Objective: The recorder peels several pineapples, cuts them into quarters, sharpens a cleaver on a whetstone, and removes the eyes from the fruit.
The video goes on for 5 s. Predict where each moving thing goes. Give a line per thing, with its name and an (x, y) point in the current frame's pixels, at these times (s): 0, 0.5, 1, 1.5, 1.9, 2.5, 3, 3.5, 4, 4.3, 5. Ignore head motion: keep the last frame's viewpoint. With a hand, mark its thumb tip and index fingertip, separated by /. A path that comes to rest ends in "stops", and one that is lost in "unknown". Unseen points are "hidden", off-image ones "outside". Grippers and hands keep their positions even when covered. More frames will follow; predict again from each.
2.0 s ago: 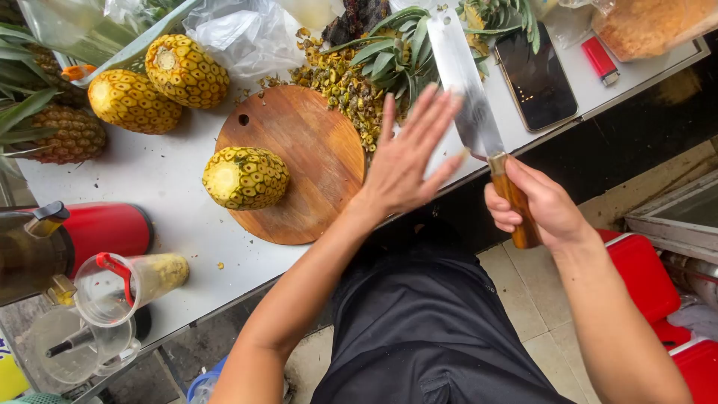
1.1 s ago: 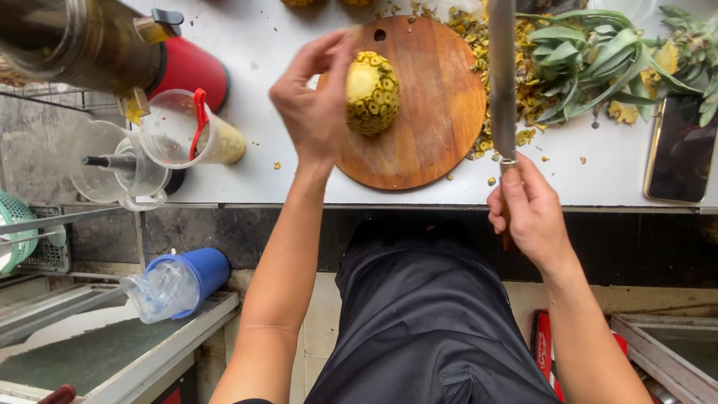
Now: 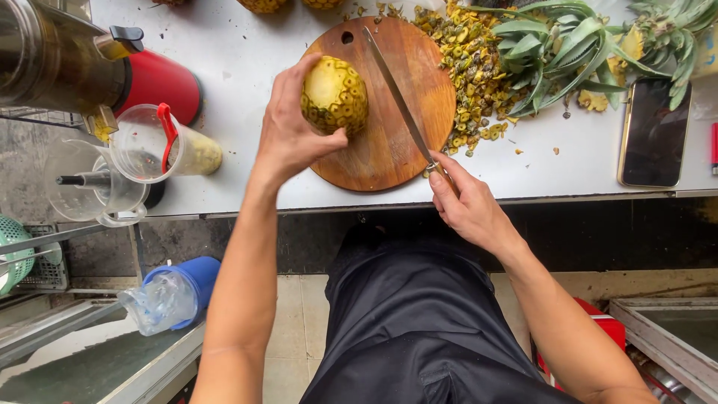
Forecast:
large knife with wooden handle: (407, 114) (406, 119) (397, 109) (374, 115) (382, 133) (369, 96) (378, 134) (385, 132) (407, 115) (412, 107) (380, 145)
peeled pineapple: (333, 97) (343, 89) (352, 91) (355, 88) (357, 92) (354, 82) (353, 81) (318, 102) (313, 119) (332, 118) (340, 106)
left hand: (337, 127)/(296, 51) (311, 118)/(328, 60) (351, 99)/(331, 58) (352, 101)/(329, 65) (354, 104)/(329, 68) (353, 103)/(325, 65) (349, 98)/(322, 59) (284, 108)/(281, 77) (297, 127)/(280, 95) (317, 112)/(313, 82) (333, 94)/(311, 67)
right hand: (432, 177)/(429, 154) (427, 178)/(425, 154) (419, 170)/(422, 143) (397, 172)/(403, 147) (406, 197)/(413, 170) (387, 156)/(393, 128) (393, 176)/(399, 147) (409, 185)/(414, 157) (425, 171)/(424, 150) (434, 167)/(439, 148) (407, 202)/(411, 175)

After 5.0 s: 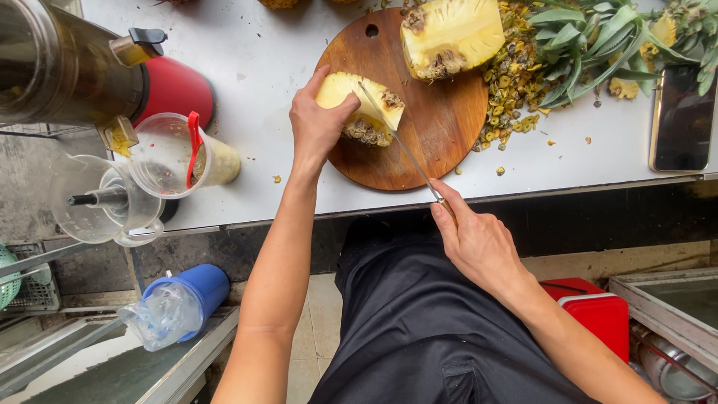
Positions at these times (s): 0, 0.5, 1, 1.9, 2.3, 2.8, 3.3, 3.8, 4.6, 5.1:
large knife with wooden handle: (406, 151) (401, 125) (408, 136) (423, 167) (426, 168) (430, 175) (436, 161) (439, 156) (436, 170) (444, 168)
peeled pineapple: (360, 109) (359, 113) (360, 142) (372, 116) (374, 115) (356, 105) (360, 107) (358, 108) (357, 122) (369, 130)
left hand: (355, 98)/(328, 68) (355, 102)/(330, 70) (349, 148)/(327, 124) (372, 128)/(341, 102) (372, 128)/(342, 101) (351, 112)/(328, 81) (339, 146)/(343, 57) (339, 133)/(359, 62) (339, 139)/(334, 84) (374, 151)/(334, 117)
right hand: (438, 211)/(439, 182) (423, 171)/(422, 153) (435, 186)/(436, 169) (457, 222)/(455, 196) (457, 216)/(454, 193) (478, 229)/(474, 208) (480, 210)/(472, 189) (486, 196)/(478, 175) (483, 215)/(478, 183) (485, 221)/(470, 217)

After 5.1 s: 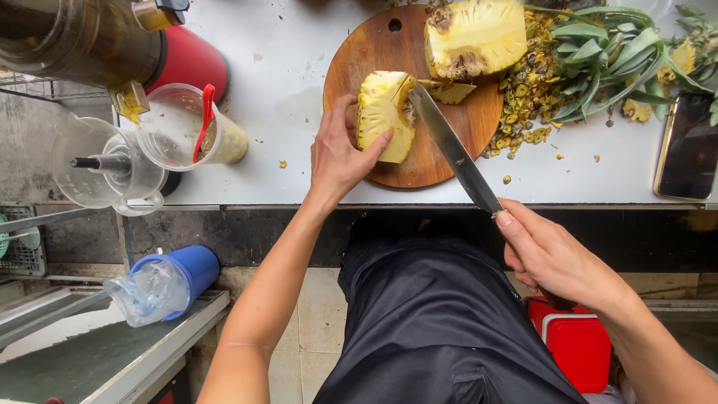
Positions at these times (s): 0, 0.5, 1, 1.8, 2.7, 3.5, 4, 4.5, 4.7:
large knife with wooden handle: (460, 159) (453, 162) (466, 159) (433, 158) (443, 116) (700, 207) (697, 191) (668, 147) (619, 135)
peeled pineapple: (387, 114) (385, 113) (379, 106) (363, 109) (347, 111) hidden hidden hidden hidden
left hand: (389, 137)/(353, 98) (393, 129)/(361, 95) (371, 118)/(349, 91) (347, 127)/(319, 89) (333, 104)/(316, 81) unknown
right hand: (497, 216)/(480, 212) (488, 212)/(479, 209) (502, 202)/(493, 225) (463, 210)/(461, 192) (471, 170)/(468, 155) (666, 268)/(643, 244) (667, 254)/(643, 231) (645, 217)/(620, 194) (606, 210)/(586, 186)

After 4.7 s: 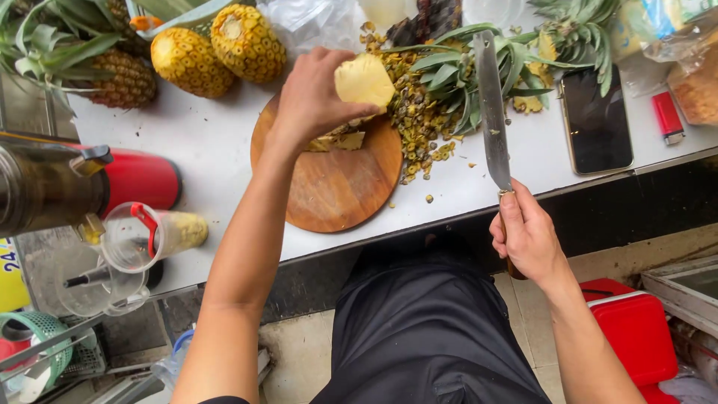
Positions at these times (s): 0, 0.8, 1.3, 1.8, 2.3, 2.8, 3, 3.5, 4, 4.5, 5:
large knife with wooden handle: (495, 129) (316, 188) (360, 178) (351, 214) (354, 213) (403, 242) (397, 196) (373, 199) (370, 204) (384, 204) (363, 213)
peeled pineapple half: (359, 88) (260, 172) (310, 164) (312, 162) (313, 162) (323, 159) (326, 156) (327, 160) (328, 164) (324, 149) (302, 173)
pineapple wedge offcut: hidden hidden hidden hidden hidden hidden hidden hidden hidden (320, 193) (327, 160)
left hand: (373, 102)/(352, 47) (278, 176)/(224, 140) (295, 158)/(274, 143) (294, 156)/(272, 144) (294, 157)/(272, 143) (311, 145)/(306, 116) (327, 143)/(326, 112) (329, 146)/(330, 127) (331, 148)/(331, 130) (326, 160)/(316, 115) (288, 169)/(274, 155)
right hand: (506, 197)/(496, 179) (343, 227)/(344, 216) (392, 222)/(396, 204) (385, 258)/(386, 236) (385, 253)/(386, 230) (443, 268)/(439, 250) (436, 239)/(435, 228) (414, 232)/(412, 214) (408, 233)/(407, 215) (426, 246)/(427, 222) (395, 251)/(401, 234)

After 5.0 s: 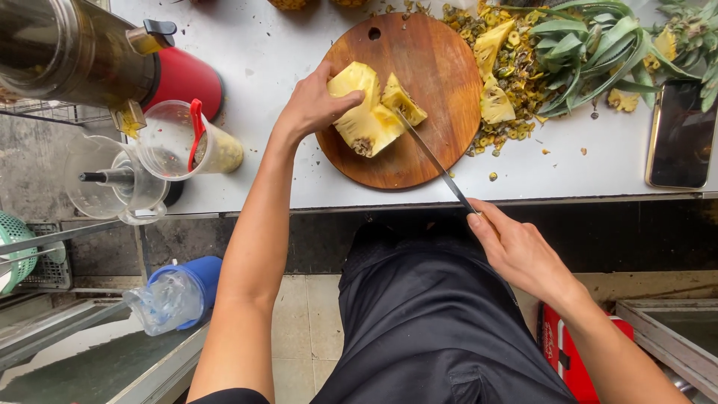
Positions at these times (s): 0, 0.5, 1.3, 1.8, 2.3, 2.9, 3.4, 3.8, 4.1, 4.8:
large knife with wooden handle: (440, 168) (457, 129) (435, 159) (423, 151) (421, 149) (451, 112) (447, 110) (448, 112) (427, 109) (457, 149)
peeled pineapple half: (365, 109) (354, 124) (379, 116) (373, 119) (372, 118) (361, 82) (380, 84) (382, 82) (382, 84) (396, 93)
pineapple wedge offcut: (404, 101) (469, 43) stops
left hand: (362, 96)/(342, 77) (343, 107)/(317, 97) (380, 121)/(363, 95) (366, 115)/(364, 98) (362, 112)/(366, 99) (349, 73)/(339, 66) (368, 56)/(363, 59) (370, 55)/(360, 53) (373, 56)/(366, 55) (378, 100)/(370, 92)
right hand: (472, 218)/(472, 203) (479, 181)/(482, 166) (465, 214)/(465, 186) (452, 207)/(451, 178) (441, 194)/(440, 165) (478, 173)/(461, 157) (474, 165)/(455, 162) (474, 169)/(453, 169) (456, 161)/(433, 162) (480, 203)/(470, 191)

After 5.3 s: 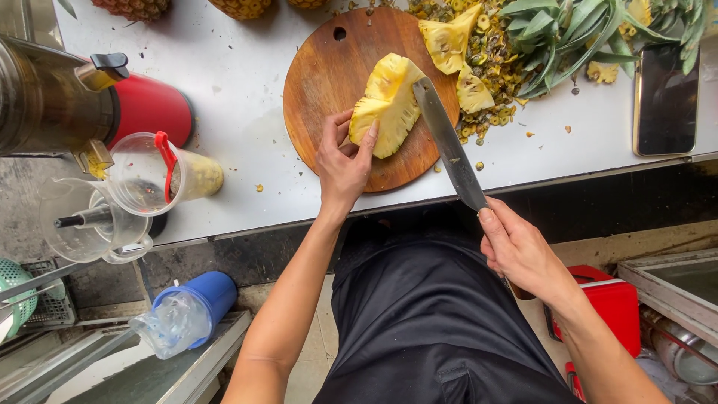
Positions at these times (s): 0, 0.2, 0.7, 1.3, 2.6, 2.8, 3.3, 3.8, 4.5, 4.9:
large knife with wooden handle: (454, 157) (450, 159) (446, 141) (434, 117) (461, 120) (563, 114) (657, 176) (625, 104) (448, 118) (347, 158)
round wooden cutting board: (371, 100) (371, 100) (371, 100) (371, 100) (371, 100) (371, 100) (371, 100) (371, 100) (360, 122) (311, 184)
peeled pineapple half: (386, 105) (388, 104) (376, 104) (377, 106) (375, 11) outside hidden hidden hidden hidden
left hand: (375, 126)/(356, 111) (374, 126)/(356, 112) (357, 122)/(347, 113) (376, 125)/(358, 98) (346, 16)/outside outside unknown
right hand: (482, 212)/(468, 200) (480, 208)/(469, 199) (472, 201)/(464, 188) (460, 168)/(458, 160) (490, 174)/(487, 156) (563, 203)/(553, 179) (650, 250)/(625, 229) (643, 185)/(629, 158) (465, 179)/(457, 175) (396, 206)/(387, 215)

